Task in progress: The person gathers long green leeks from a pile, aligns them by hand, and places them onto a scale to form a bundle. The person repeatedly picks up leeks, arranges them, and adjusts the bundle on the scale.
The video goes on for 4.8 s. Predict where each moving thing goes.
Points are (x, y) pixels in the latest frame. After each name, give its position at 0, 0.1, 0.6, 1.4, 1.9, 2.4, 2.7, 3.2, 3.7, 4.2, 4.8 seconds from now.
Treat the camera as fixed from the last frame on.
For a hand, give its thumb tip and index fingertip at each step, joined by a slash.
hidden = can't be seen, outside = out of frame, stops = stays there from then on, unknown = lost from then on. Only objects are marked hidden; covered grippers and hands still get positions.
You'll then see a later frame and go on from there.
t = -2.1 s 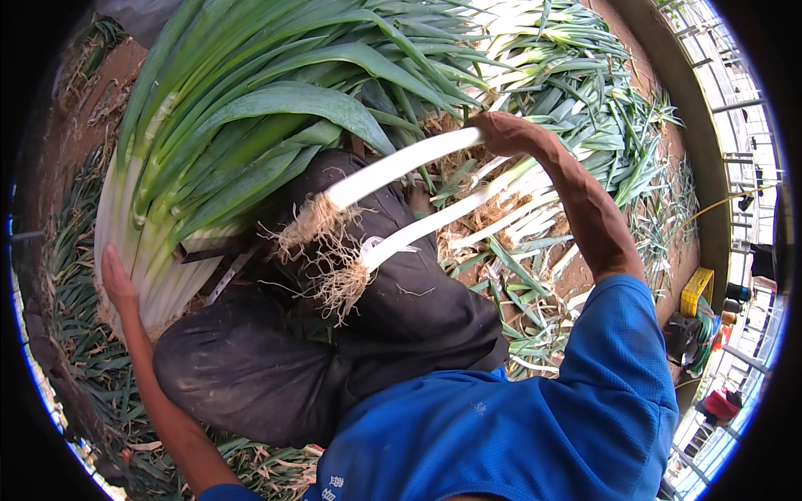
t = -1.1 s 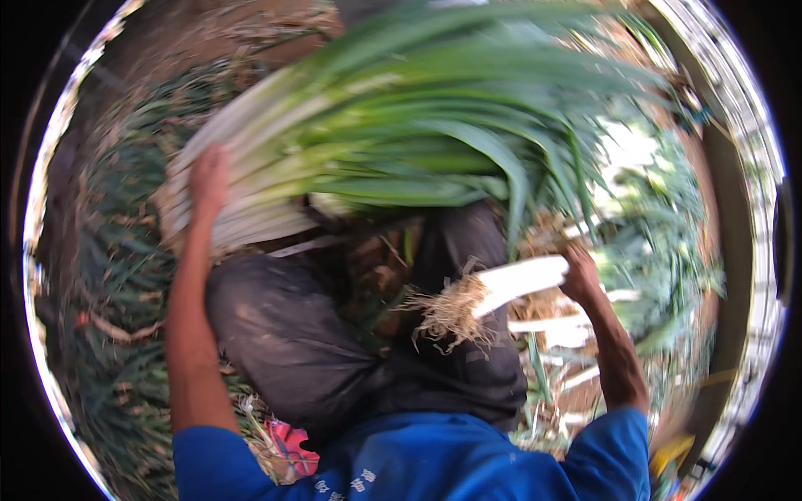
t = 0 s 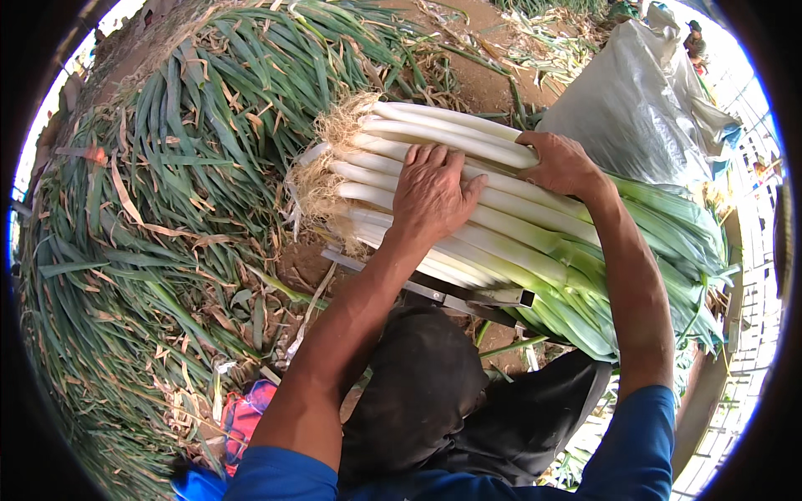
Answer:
pair of leeks: (516, 148) (517, 149) (522, 150) (571, 166) (553, 166) hidden hidden hidden hidden hidden hidden
single long leek: hidden hidden hidden hidden hidden hidden hidden hidden (630, 388) (643, 434) (697, 399)
large bundle of leeks: (514, 225) (515, 226) (513, 224) (557, 235) (540, 238) (506, 200) (513, 200) (524, 204) (511, 210) (517, 209) (544, 237)
left hand: (482, 179)/(459, 157) (479, 180)/(458, 157) (470, 173)/(454, 146) (470, 154)/(455, 134) (465, 157)/(451, 135) (390, 110)/(390, 99) (383, 101)/(381, 91) (399, 136)/(407, 98) (385, 134)/(384, 105) (379, 105)/(379, 86) (452, 144)/(446, 130)
right hand: (523, 173)/(521, 141) (521, 176)/(519, 142) (516, 163)/(510, 147) (580, 175)/(600, 193) (636, 207)/(624, 214) (694, 349)/(693, 349) (588, 434)/(586, 433) (612, 381)/(611, 378) (602, 379)/(603, 378) (639, 440)/(647, 428) (692, 399)/(693, 389)

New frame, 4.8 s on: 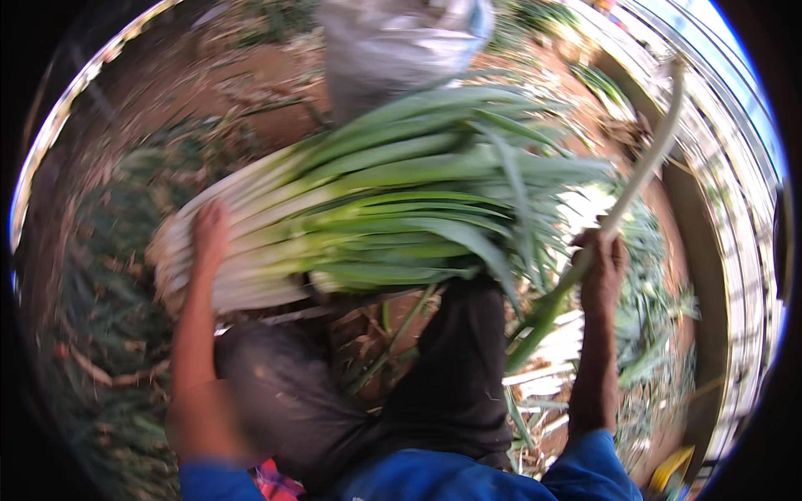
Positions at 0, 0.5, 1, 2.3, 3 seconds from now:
single long leek: (610, 225) (237, 91) (227, 179) (274, 150) (268, 159)
large bundle of leeks: (351, 213) (282, 226) (263, 240) (292, 224) (296, 225)
left hand: (222, 209)/(220, 201) (220, 211)/(215, 210) (216, 215)/(209, 214) (215, 189)/(204, 179) (229, 182)/(230, 177)
right hand: (600, 231)/(596, 220) (237, 101)/(228, 90) (222, 191)/(228, 184) (294, 160)/(301, 159) (283, 125)/(294, 124)

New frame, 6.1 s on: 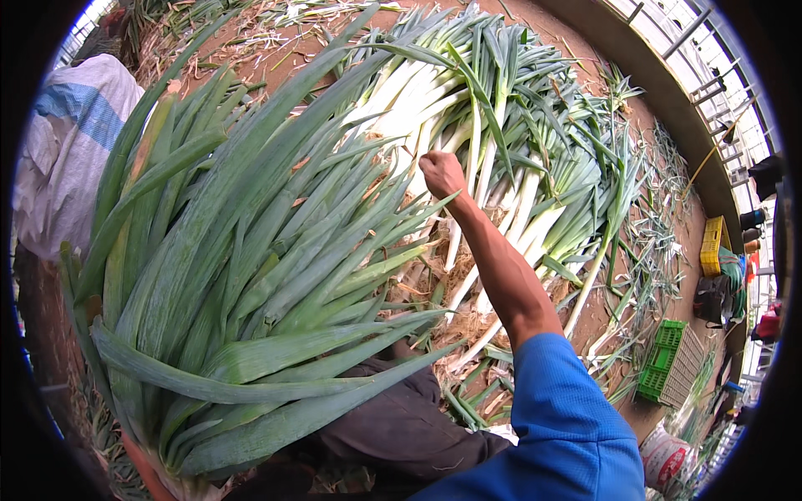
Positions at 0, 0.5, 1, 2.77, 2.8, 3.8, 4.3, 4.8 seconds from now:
single long leek: hidden (433, 112) (520, 159) hidden hidden (121, 393) (125, 394) (126, 376)
large bundle of leeks: hidden hidden hidden (185, 374) (187, 375) (171, 419) (177, 420) (182, 403)
right hand: (431, 158)/(427, 163) (410, 126)/(414, 134) (519, 150)/(517, 148) unknown

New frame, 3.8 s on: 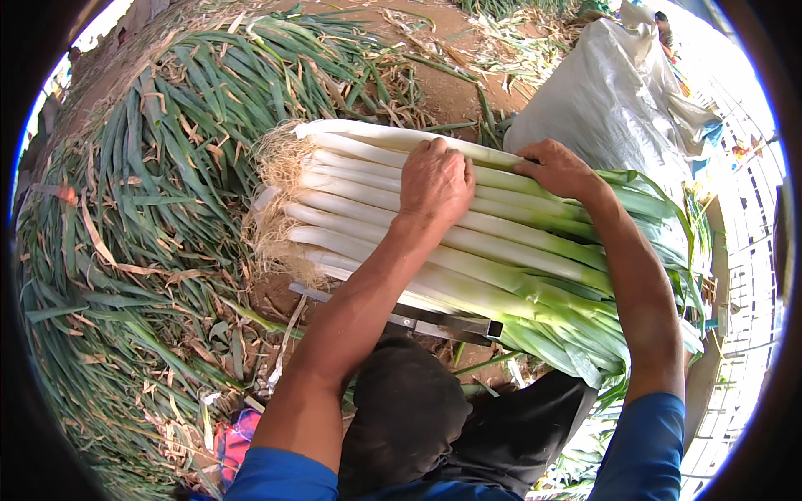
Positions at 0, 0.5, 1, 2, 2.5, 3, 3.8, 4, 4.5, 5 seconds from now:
single long leek: (495, 158) (490, 162) (500, 164) (520, 169) (497, 165) (517, 164) stops
large bundle of leeks: (482, 238) (479, 244) (492, 249) (495, 246) (492, 248) (500, 248) stops
torn leek leaf: hidden hidden hidden hidden (533, 177) (507, 452) hidden hidden hidden hidden
left hand: (467, 164)/(454, 171) (427, 130)/(409, 124) (436, 145)/(413, 146) (443, 147)/(414, 148) (438, 145)/(414, 147) (442, 141)/(415, 148) (442, 142)/(417, 149) (439, 141)/(413, 149) (439, 146)/(421, 143) (442, 146)/(424, 148)
right hand: (516, 168)/(515, 163) (517, 171)/(516, 170) (523, 168)/(517, 164) (583, 178)/(575, 171) (530, 174)/(512, 155) (518, 402)/(519, 398) (645, 106)/(638, 111) (627, 147)/(610, 141) (539, 163)/(542, 163) (619, 115)/(615, 117)

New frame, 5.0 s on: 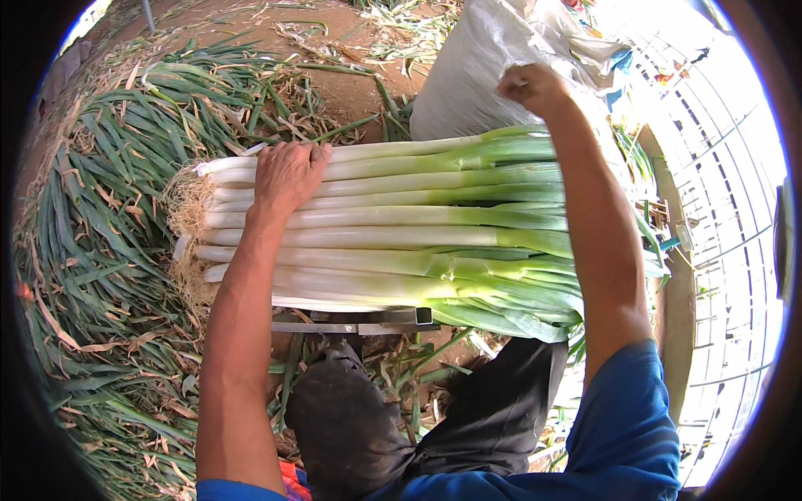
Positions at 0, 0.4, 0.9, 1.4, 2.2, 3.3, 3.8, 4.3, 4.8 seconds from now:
large bundle of leeks: (414, 229) (412, 228) (423, 229) (429, 209) (401, 206) (390, 190) (404, 207) (409, 214) (410, 211)
left hand: (325, 148)/(311, 154) (322, 139)/(308, 152) (300, 146)/(292, 155) (300, 162)/(297, 167) (313, 165)/(305, 169) (332, 170)/(322, 179) (372, 178)/(363, 191) (372, 191)/(363, 201) (367, 194)/(359, 203)
right hand: (505, 66)/(501, 70) (503, 112)/(503, 114) (491, 149)/(499, 160) (482, 152)/(489, 163) (483, 167)/(487, 170) (431, 167)/(431, 171) (432, 176)/(434, 184) (433, 180)/(436, 192) (432, 180)/(434, 191)

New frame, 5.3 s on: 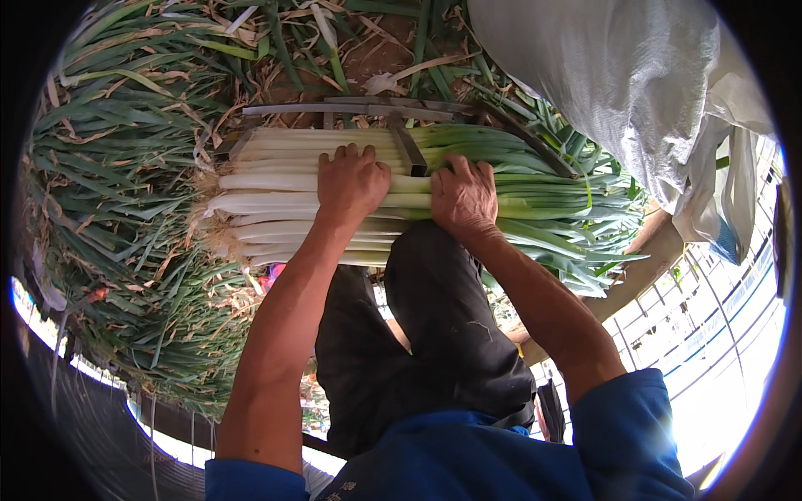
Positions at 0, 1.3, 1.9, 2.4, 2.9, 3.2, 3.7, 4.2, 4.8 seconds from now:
large bundle of leeks: (407, 197) (411, 189) (401, 196) (384, 187) (406, 193) (409, 197) (380, 189) (335, 203) (313, 206)
left hand: (373, 160)/(366, 155) (374, 157)/(365, 156) (310, 158)/(301, 157) (308, 157)/(302, 151) (305, 157)/(303, 155) (306, 157)/(303, 155) (309, 156)/(303, 159) (314, 153)/(309, 163) (234, 185)/(219, 185)
right hand: (435, 176)/(439, 172) (433, 171)/(435, 165) (436, 158)/(439, 159) (442, 165)/(443, 162) (443, 164)/(445, 161) (535, 175)/(534, 170) (548, 175)/(548, 162) (455, 115)/(447, 102) (324, 136)/(351, 135)

